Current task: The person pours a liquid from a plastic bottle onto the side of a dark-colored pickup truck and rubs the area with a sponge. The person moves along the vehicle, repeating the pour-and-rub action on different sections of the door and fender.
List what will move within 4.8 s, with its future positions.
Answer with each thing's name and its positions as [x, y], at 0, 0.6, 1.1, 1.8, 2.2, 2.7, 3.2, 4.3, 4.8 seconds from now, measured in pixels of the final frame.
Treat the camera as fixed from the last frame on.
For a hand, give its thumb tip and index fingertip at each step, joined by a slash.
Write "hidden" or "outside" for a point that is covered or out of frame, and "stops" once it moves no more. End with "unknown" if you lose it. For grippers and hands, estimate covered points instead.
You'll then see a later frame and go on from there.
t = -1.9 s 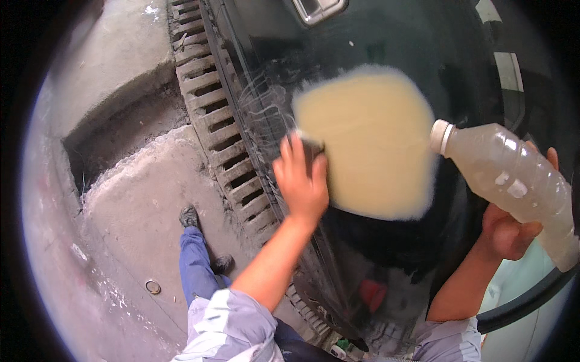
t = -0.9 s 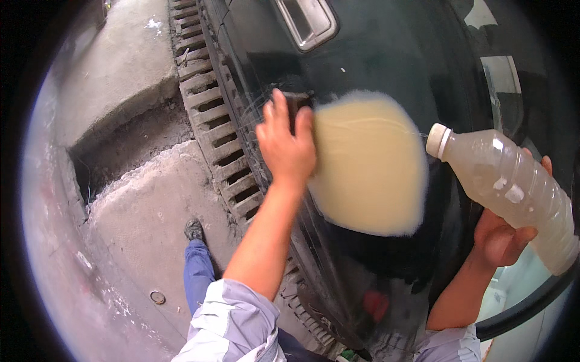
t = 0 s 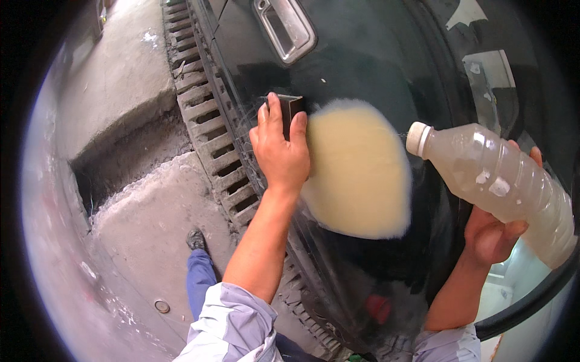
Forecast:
black sanding block: [288, 118] [346, 183] [349, 128] [330, 174] [329, 175] [340, 132] [337, 98] [320, 170] [281, 138]
left hand: [309, 129]/[282, 106] [365, 198]/[344, 164] [365, 144]/[347, 102] [347, 177]/[326, 143] [344, 186]/[323, 155] [357, 145]/[337, 105] [361, 112]/[332, 73] [333, 175]/[308, 149] [293, 138]/[270, 121]

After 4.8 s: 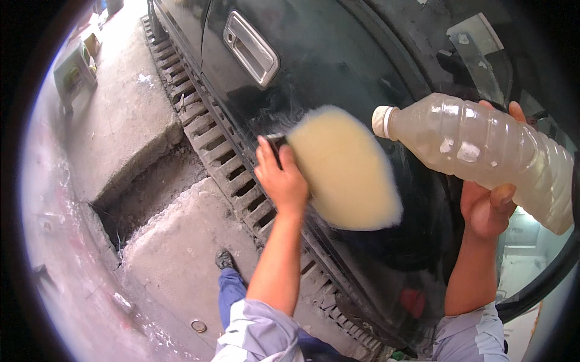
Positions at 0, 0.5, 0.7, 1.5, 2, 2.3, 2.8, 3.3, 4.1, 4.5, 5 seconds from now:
clear plastic bottle with white cap: [479, 147] [471, 144] [478, 165] [393, 136] [215, 228] [186, 222] [189, 219] [167, 231] [265, 349] [312, 329] [347, 325]
black sanding block: [276, 152] [266, 155] [247, 174] [183, 268] [129, 287] [112, 260] [121, 227] [113, 207] [241, 289] [270, 275] [367, 291]
left hand: [287, 149]/[264, 138] [274, 151]/[253, 141] [251, 167]/[238, 160] [156, 249]/[171, 244] [99, 256]/[138, 256] [92, 228]/[130, 233] [117, 186]/[143, 206] [124, 136]/[159, 195] [249, 250]/[276, 283] [276, 250]/[288, 263] [321, 93]/[283, 71]
right hand: [508, 198]/[512, 108] [500, 199]/[499, 107] [484, 215]/[492, 116] [393, 141]/[389, 112] [218, 216]/[211, 220] [191, 204]/[184, 215] [196, 206]/[196, 218] [143, 245]/[193, 200] [290, 354]/[257, 316] [326, 324]/[314, 296] [335, 333]/[372, 289]

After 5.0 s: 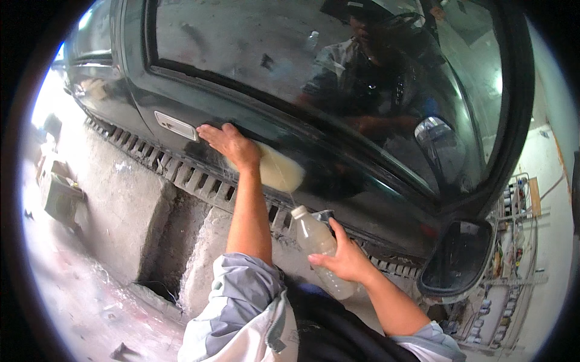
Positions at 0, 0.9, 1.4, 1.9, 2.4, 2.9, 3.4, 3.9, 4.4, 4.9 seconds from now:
clear plastic bottle with white cap: [322, 252] [351, 259] [353, 262] [361, 261] [371, 265] [367, 267] [361, 263] [324, 267] [278, 311] [189, 299]
black sanding block: [324, 223] [346, 230] [350, 233] [360, 233] [373, 239] [367, 238] [368, 235] [334, 235] [285, 272] [220, 282]
left hand: [228, 125]/[204, 124] [259, 156]/[238, 157] [226, 155]/[213, 159] [233, 158]/[224, 159] [301, 186]/[280, 186] [261, 136]/[226, 132] [340, 219]/[329, 197] [296, 239]/[296, 227] [278, 292]/[280, 277] [202, 271]/[196, 256]
right hand: [310, 259]/[334, 221] [338, 267]/[359, 229] [343, 270]/[360, 232] [352, 269]/[370, 233] [362, 273]/[379, 240] [358, 276]/[375, 241] [354, 273]/[375, 238] [311, 286]/[345, 242] [265, 321]/[298, 275] [237, 298]/[242, 287]

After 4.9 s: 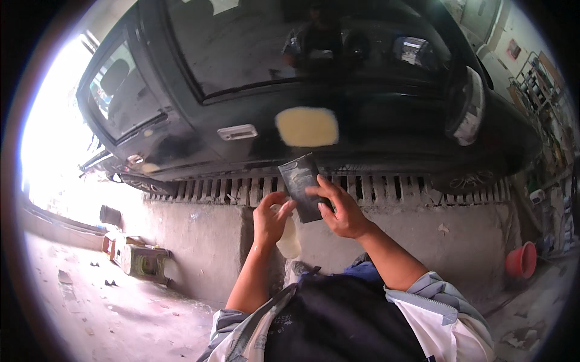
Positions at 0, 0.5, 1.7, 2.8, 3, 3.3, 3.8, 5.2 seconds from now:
clear plastic bottle with white cap: [287, 237] [243, 239] hidden [301, 150] [299, 104] [277, 72] [297, 60] [286, 54]
black sanding block: [304, 187] [241, 206] [326, 203] [275, 161] [257, 166] [283, 179] [316, 159] [326, 127]
left hand: [292, 203]/[284, 198] [252, 219]/[249, 202] [298, 154]/[308, 145] [300, 170]/[318, 145] [300, 136]/[309, 115] [285, 97]/[296, 81] [302, 85]/[310, 65] [292, 73]/[301, 43]
right hand: [322, 205]/[319, 176] [249, 228]/[255, 185] [340, 190]/[322, 186] [270, 158]/[289, 148] [246, 164]/[282, 155] [278, 178]/[312, 165] [315, 154]/[339, 154] [317, 124]/[337, 128]

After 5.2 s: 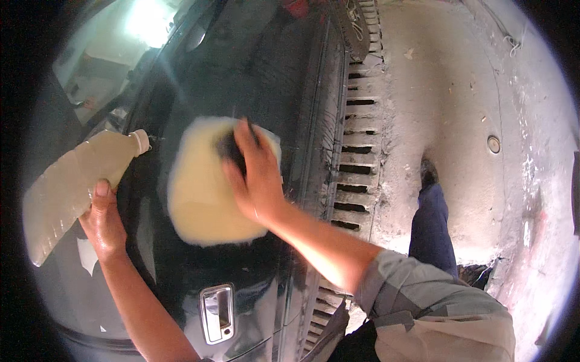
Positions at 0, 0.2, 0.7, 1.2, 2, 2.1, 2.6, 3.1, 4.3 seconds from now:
clear plastic bottle with white cap: [77, 183] [79, 183] [79, 182] [83, 179] [80, 177] [80, 179] [82, 174] [82, 171] [81, 180]
black sanding block: [237, 149] [241, 136] [245, 194] [254, 180] [263, 193] [261, 155] [273, 118] [279, 126] [237, 136]
left hand: [100, 180]/[83, 156] [101, 179]/[84, 160] [99, 179]/[84, 159] [100, 177]/[84, 156] [96, 176]/[84, 155] [93, 179]/[82, 162] [96, 179]/[83, 158] [90, 179]/[85, 163] [91, 189]/[80, 169]
right hand: [229, 167]/[242, 127] [233, 150]/[250, 113] [241, 215]/[246, 177] [245, 198]/[257, 160] [252, 211]/[266, 178] [252, 169]/[271, 135] [266, 125]/[290, 99] [272, 150]/[292, 124] [235, 167]/[233, 122]

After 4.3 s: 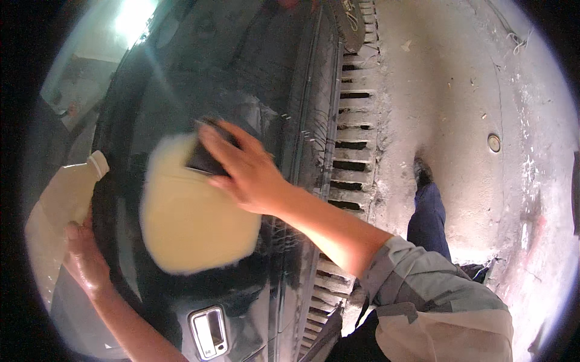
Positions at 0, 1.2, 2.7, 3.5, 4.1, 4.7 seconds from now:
clear plastic bottle with white cap: [58, 213] [58, 215] [53, 216] [79, 296] [75, 295] [79, 301]
black sanding block: [213, 149] [211, 122] [193, 236] [170, 244] [153, 215] [156, 224]
left hand: [68, 223]/[57, 198] [74, 216]/[59, 193] [84, 197]/[72, 177] [107, 286]/[81, 255] [100, 282]/[75, 255] [101, 287]/[73, 263]
right hand: [214, 184]/[207, 135] [206, 148]/[217, 97] [196, 250]/[180, 212] [177, 258]/[161, 229] [160, 225]/[139, 196] [160, 236]/[142, 206]

